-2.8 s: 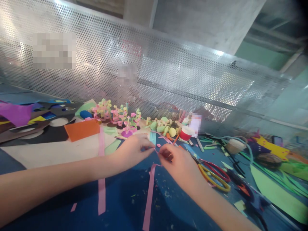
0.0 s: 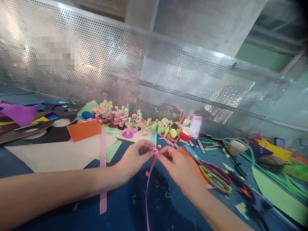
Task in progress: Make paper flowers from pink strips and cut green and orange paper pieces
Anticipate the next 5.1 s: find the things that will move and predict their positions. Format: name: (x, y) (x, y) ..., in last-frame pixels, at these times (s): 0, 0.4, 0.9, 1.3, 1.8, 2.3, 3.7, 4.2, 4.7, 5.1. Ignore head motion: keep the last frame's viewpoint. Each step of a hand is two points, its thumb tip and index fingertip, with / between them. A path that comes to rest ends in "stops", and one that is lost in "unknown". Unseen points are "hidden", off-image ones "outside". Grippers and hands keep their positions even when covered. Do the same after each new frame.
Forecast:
pink paper strip: (149, 178) (152, 177) (140, 180) (140, 180) (141, 178) (137, 183) (138, 185) (139, 181) (140, 184) (141, 180)
left hand: (156, 152)/(155, 149) (158, 152)/(157, 147) (156, 151)/(154, 140) (156, 148)/(155, 140) (158, 150)/(158, 147) (158, 151)/(162, 149) (158, 155)/(161, 151) (156, 153)/(158, 151) (155, 158)/(156, 157) (154, 156)/(155, 157)
right hand: (158, 153)/(159, 158) (158, 152)/(159, 157) (158, 154)/(156, 151) (159, 151)/(157, 150) (161, 154)/(156, 154) (162, 152)/(159, 152) (160, 151)/(159, 148) (160, 150)/(159, 150) (157, 156)/(157, 157) (157, 158)/(157, 158)

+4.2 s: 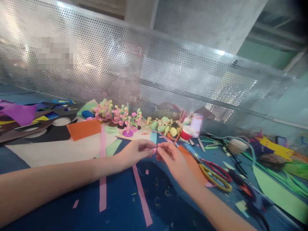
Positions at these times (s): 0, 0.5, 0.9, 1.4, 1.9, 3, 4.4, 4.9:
left hand: (155, 151)/(158, 149) (154, 156)/(155, 155) (154, 154)/(154, 156) (154, 155)/(153, 155) (154, 156)/(153, 157) (154, 154)/(155, 158) (156, 159)/(155, 160) (156, 157)/(155, 156)
right hand: (159, 148)/(158, 149) (156, 155)/(156, 156) (156, 157)/(156, 156) (156, 157)/(155, 157) (156, 155)/(155, 157) (156, 158)/(156, 163) (156, 157)/(155, 163) (158, 155)/(156, 161)

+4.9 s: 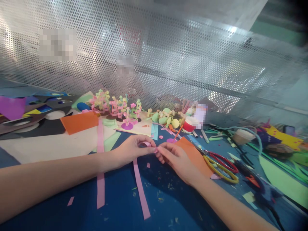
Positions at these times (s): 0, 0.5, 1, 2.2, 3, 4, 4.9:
pink paper strip: (137, 172) (137, 169) (139, 163) (141, 166) stops
left hand: (157, 150)/(156, 148) (156, 147)/(157, 145) (155, 144)/(155, 147) (158, 149)/(159, 154) (155, 146)/(157, 150) stops

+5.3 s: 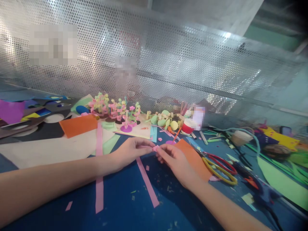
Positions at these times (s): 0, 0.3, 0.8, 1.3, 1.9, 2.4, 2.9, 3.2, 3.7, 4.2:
left hand: (155, 150)/(156, 148) (155, 150)/(156, 148) (155, 150)/(155, 149) (156, 151)/(155, 153) (157, 152)/(155, 153) (157, 149)/(154, 154) (156, 149)/(153, 154) (157, 150)/(152, 155) (156, 151)/(156, 146) (155, 151)/(156, 150)
right hand: (156, 147)/(155, 153) (157, 147)/(155, 153) (161, 145)/(160, 145) (157, 149)/(156, 147) stops

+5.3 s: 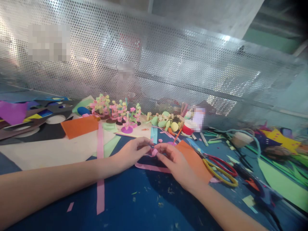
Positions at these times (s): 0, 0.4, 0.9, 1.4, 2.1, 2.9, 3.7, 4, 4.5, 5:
pink paper strip: (143, 166) (144, 167) (151, 150) (152, 125) (199, 102) (201, 84) (185, 126) (166, 118) (170, 99) (163, 105)
left hand: (153, 148)/(155, 147) (156, 152)/(155, 152) (166, 132)/(164, 134) (175, 97)/(173, 98) (162, 77)/(158, 83) (165, 79)/(163, 88) (164, 88)/(160, 97) (164, 82)/(167, 89) (168, 77)/(173, 78) (170, 78)/(172, 78)
right hand: (157, 152)/(156, 150) (162, 152)/(161, 156) (161, 139)/(164, 139) (178, 98)/(177, 101) (185, 81)/(179, 72) (176, 78)/(170, 78) (171, 90)/(173, 95) (173, 83)/(172, 88) (173, 79)/(173, 86) (175, 76)/(175, 83)

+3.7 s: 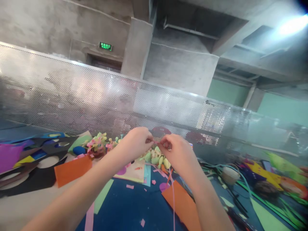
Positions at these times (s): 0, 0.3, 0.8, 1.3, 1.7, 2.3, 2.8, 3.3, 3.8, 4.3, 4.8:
pink paper strip: (172, 176) (157, 168) (160, 151) (155, 157) (165, 155) (159, 149) (155, 146) (157, 149) (165, 136) (165, 138) (166, 143)
left hand: (155, 143)/(153, 148) (155, 138)/(157, 141) (158, 134)/(161, 134) (159, 135)/(161, 135) (165, 135)/(162, 132) (165, 135)/(162, 130) (164, 136)/(163, 132) (167, 138)/(167, 135) (168, 138)/(168, 136) (168, 141)/(168, 139) (168, 143)/(169, 144)
right hand: (160, 144)/(162, 148) (161, 140)/(160, 143) (161, 137)/(161, 140) (162, 136)/(162, 139) (166, 134)/(167, 137) (171, 136)/(170, 132) (168, 138)/(167, 136) (167, 136)/(169, 134) (168, 137)/(166, 134) (171, 137)/(169, 136) (170, 142)/(169, 143)

